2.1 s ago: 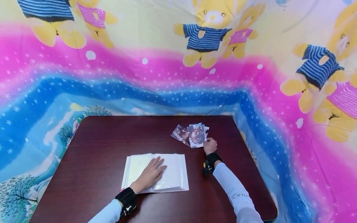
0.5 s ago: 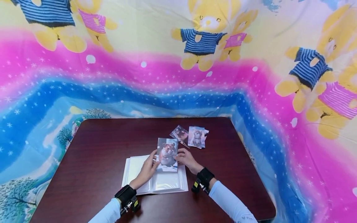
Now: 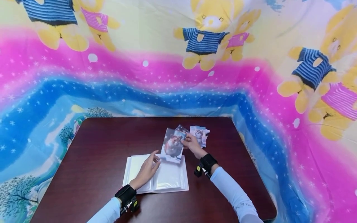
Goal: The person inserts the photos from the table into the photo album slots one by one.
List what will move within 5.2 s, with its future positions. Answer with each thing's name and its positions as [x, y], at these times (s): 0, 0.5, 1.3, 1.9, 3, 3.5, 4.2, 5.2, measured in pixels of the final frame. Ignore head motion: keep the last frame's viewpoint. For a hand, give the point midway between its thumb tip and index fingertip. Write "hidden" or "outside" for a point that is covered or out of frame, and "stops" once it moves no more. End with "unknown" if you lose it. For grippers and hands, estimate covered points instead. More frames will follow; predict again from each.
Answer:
hamster photo: [173, 146] [172, 136] [169, 140] [169, 142] [168, 145] [166, 150] [166, 159] [166, 166]
left hand: [159, 157] [166, 167] stops
right hand: [182, 141] [182, 134] [178, 136] [176, 133] [175, 135] [171, 137] [169, 144] [169, 153]

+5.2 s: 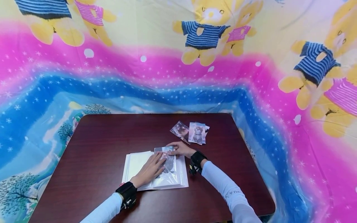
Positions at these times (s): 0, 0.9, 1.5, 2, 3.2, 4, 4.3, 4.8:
left hand: [165, 163] [164, 162] [144, 145] [133, 154] [166, 169] stops
right hand: [168, 151] [168, 148] [149, 164] [161, 167] [203, 141] [203, 140] [204, 139] [202, 137]

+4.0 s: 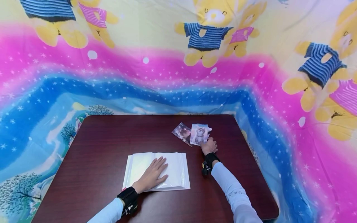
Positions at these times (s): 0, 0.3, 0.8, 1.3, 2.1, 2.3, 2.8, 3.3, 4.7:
pastel gray kitten photo: [199, 134] [199, 134] [198, 132] [190, 132] [166, 154] [165, 156] [165, 157] [173, 142] [171, 138]
left hand: [168, 170] [168, 170] [168, 171] [166, 168] [157, 151] [156, 152] [156, 154] [159, 159] [168, 167]
right hand: [205, 141] [206, 141] [204, 139] [196, 142] [175, 163] [174, 164] [172, 152] [179, 138] [179, 135]

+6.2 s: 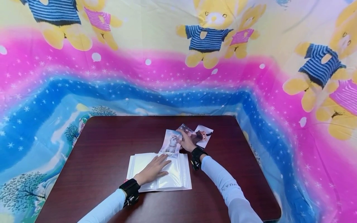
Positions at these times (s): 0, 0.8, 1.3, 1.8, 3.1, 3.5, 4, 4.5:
pastel gray kitten photo: [171, 144] [169, 146] [169, 152] [168, 160] [169, 169] [165, 165] hidden hidden
left hand: [169, 168] [168, 167] [169, 167] [171, 175] [175, 180] [169, 161] [146, 150] [135, 156]
right hand: [177, 135] [173, 136] [174, 139] [173, 145] [174, 152] [168, 145] [151, 160] [155, 166]

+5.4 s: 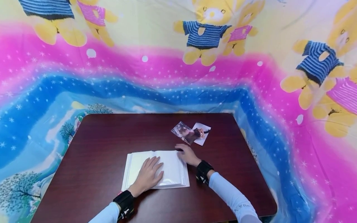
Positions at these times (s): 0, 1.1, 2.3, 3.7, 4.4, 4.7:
dark glossy animal photo: [184, 133] [183, 133] [176, 141] [170, 152] [171, 133] [170, 134]
left hand: [162, 167] [168, 173] [163, 160] [160, 157] [166, 165] [166, 165]
right hand: [177, 150] [192, 136] [185, 146] [177, 144] [181, 131] [180, 132]

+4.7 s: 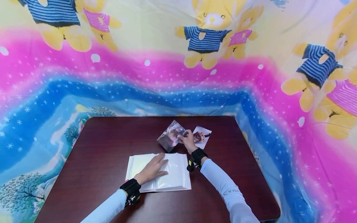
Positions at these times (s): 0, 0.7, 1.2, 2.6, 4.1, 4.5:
dark glossy animal photo: [172, 136] [172, 141] [171, 143] [168, 152] [168, 169] [164, 166]
left hand: [167, 167] [167, 166] [167, 166] [167, 167] [171, 171] [166, 158]
right hand: [182, 135] [181, 133] [179, 134] [173, 140] [172, 151] [168, 145]

